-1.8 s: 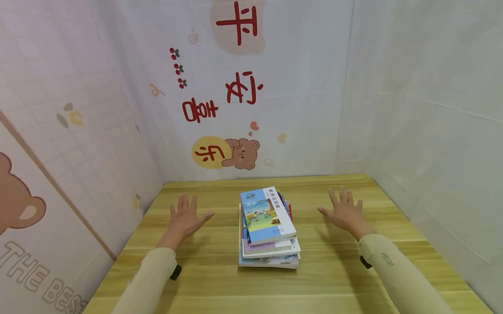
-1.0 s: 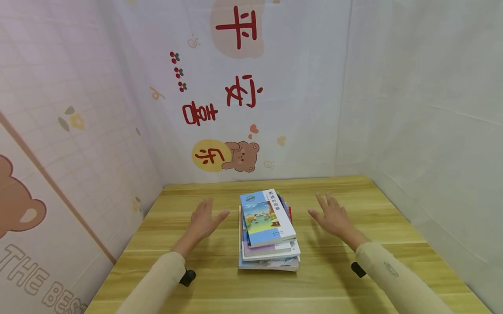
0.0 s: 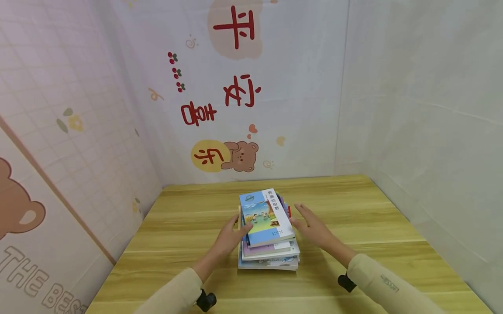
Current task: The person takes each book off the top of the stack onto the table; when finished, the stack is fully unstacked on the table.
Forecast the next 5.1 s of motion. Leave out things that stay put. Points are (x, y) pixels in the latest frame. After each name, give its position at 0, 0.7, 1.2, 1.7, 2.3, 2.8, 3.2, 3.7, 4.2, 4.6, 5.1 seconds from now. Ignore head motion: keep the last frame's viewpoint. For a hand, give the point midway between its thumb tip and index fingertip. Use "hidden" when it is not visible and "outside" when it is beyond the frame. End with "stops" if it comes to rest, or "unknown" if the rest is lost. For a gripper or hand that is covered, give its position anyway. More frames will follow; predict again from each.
light blue book with white title strip: (266, 216) (265, 217) (261, 214) (260, 213) (256, 211) (238, 200) (208, 194) (190, 205) (183, 202) stops
left hand: (244, 221) (252, 232) (244, 230) (241, 229) (236, 227) (218, 217) (190, 210) (170, 217) (160, 215) (160, 217) (193, 215)

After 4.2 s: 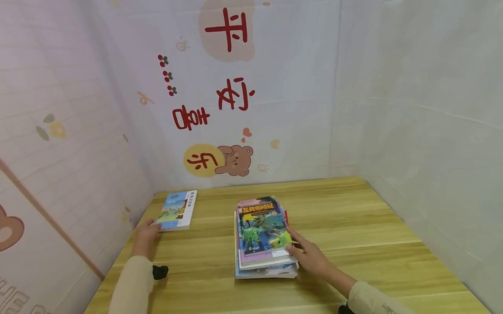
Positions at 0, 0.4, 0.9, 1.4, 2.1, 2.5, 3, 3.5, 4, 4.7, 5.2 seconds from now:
dark green cartoon comic book: (263, 225) (263, 225) (263, 225) (260, 225) (259, 225) (258, 225) (255, 227) (253, 227) (251, 227) (225, 207) (212, 198)
left hand: (152, 224) (152, 226) (186, 223) (225, 234) (240, 243) (238, 242) (236, 242) (232, 241) (229, 242) (204, 223) (192, 210)

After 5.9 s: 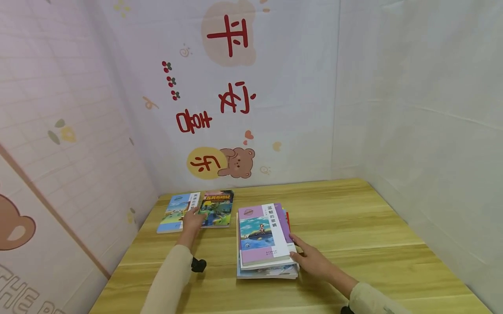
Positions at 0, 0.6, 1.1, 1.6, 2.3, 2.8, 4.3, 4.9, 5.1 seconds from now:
lilac book with sea picture: (263, 234) (263, 234) (263, 234) (263, 234) (262, 232) (259, 231) (246, 236) (223, 228) (213, 230)
left hand: (200, 212) (211, 213) (226, 227) (242, 246) (246, 252) (242, 249) (224, 247) (203, 244) (191, 245)

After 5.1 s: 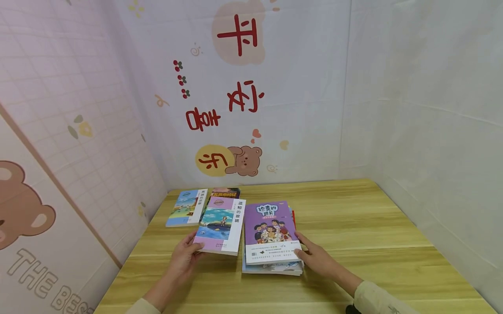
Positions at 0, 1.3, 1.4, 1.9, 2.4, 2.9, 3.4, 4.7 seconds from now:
lilac book with sea picture: (220, 224) (171, 247) (171, 248) (172, 252) stops
left hand: (199, 239) (145, 265) (145, 266) (150, 252) (173, 243) (211, 235) (239, 245) (241, 248)

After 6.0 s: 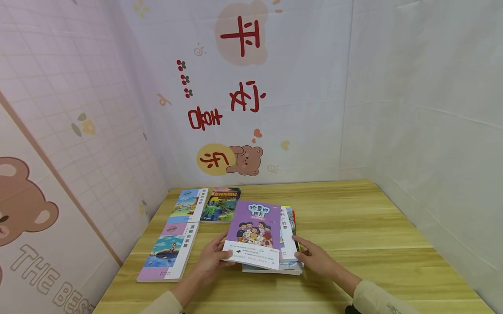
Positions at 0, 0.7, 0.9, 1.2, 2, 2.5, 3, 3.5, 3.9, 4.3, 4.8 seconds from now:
purple book with cartoon children: (254, 234) (213, 251) stops
pink book with colorful picture: (286, 232) (286, 232) (286, 232) (286, 232) (286, 232) (273, 233) (277, 230) (282, 227) (296, 214) (312, 200) (318, 197)
left hand: (229, 244) (187, 263) (188, 266) (192, 263) (230, 243) (250, 248) (255, 246) (250, 248) stops
right hand: (294, 248) (294, 248) (294, 248) (294, 248) (295, 246) (294, 246) (296, 245) (304, 239) (319, 223) (332, 211) (334, 206)

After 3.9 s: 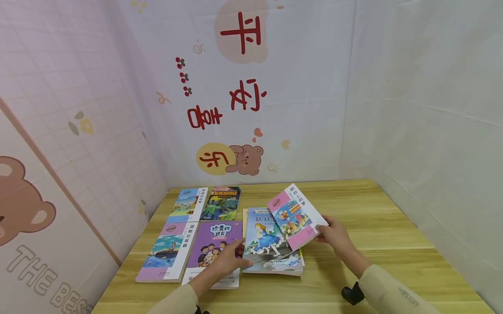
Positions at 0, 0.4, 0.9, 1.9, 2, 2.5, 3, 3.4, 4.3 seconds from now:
pink book with colorful picture: (297, 215) (314, 201) (318, 197) (312, 199) stops
blue fairy tale book with girl: (271, 240) (271, 240) (271, 240) (271, 240) (271, 240) (271, 240) (275, 246) (275, 246) (289, 244)
right hand: (319, 224) (333, 211) (335, 206) (302, 225) (301, 230) (300, 247) (299, 247) (300, 247) (308, 243)

